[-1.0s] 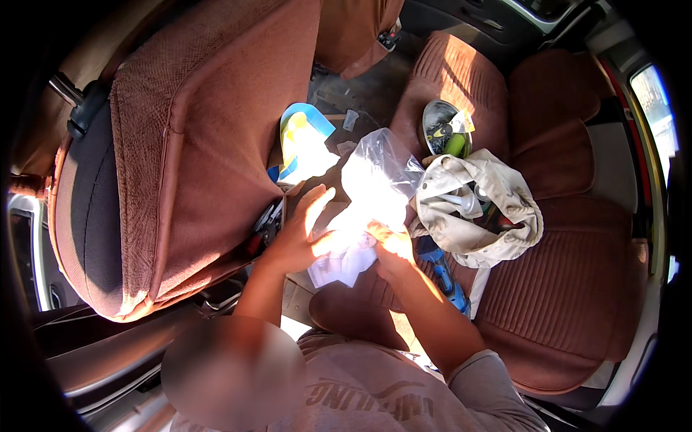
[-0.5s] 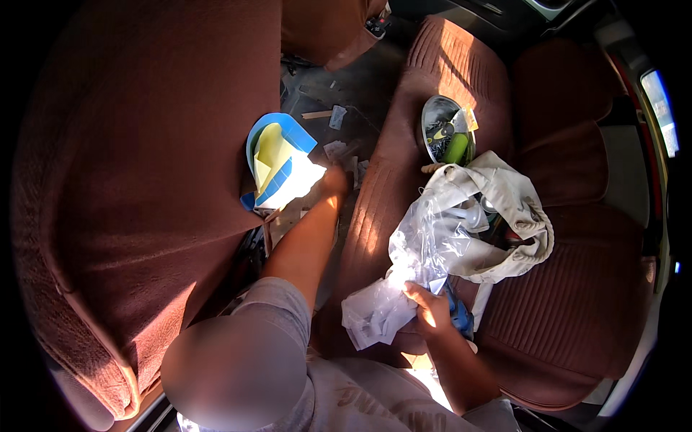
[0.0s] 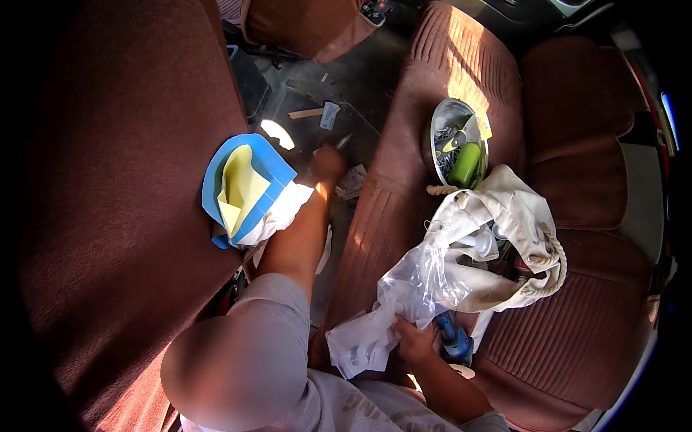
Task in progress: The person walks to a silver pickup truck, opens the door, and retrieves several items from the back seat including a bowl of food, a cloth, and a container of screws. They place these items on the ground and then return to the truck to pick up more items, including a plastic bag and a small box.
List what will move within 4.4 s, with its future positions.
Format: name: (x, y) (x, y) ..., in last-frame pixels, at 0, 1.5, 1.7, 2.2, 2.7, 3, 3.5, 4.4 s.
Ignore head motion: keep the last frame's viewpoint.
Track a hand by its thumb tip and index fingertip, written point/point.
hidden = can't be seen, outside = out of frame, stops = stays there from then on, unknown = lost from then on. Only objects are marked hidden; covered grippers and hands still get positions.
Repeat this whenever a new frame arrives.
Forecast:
clear plastic bag with white paper: (396, 306) (404, 305) (404, 303) (400, 304) (393, 300) (395, 305) (400, 323) (404, 318)
crumpled white paper scraps: (351, 183) (319, 243) (326, 247) (322, 245) (320, 244) (347, 164) (344, 125) (361, 143)
flat tan stick: (306, 113) (306, 113) (306, 113) (306, 113) (306, 113) (306, 113) (302, 134) (314, 152)
left hand: (337, 152)/(329, 149) (311, 246)/(313, 230) (312, 235)/(311, 221) (306, 241)/(308, 231) (304, 232)/(301, 216) (336, 165)/(327, 156) (328, 124)/(327, 120) (348, 138)/(347, 132)
right hand: (392, 318)/(396, 304) (401, 316)/(399, 301) (401, 317)/(399, 301) (400, 316)/(399, 298) (395, 313)/(397, 292) (390, 320)/(391, 301) (395, 333)/(400, 317) (395, 328)/(401, 312)

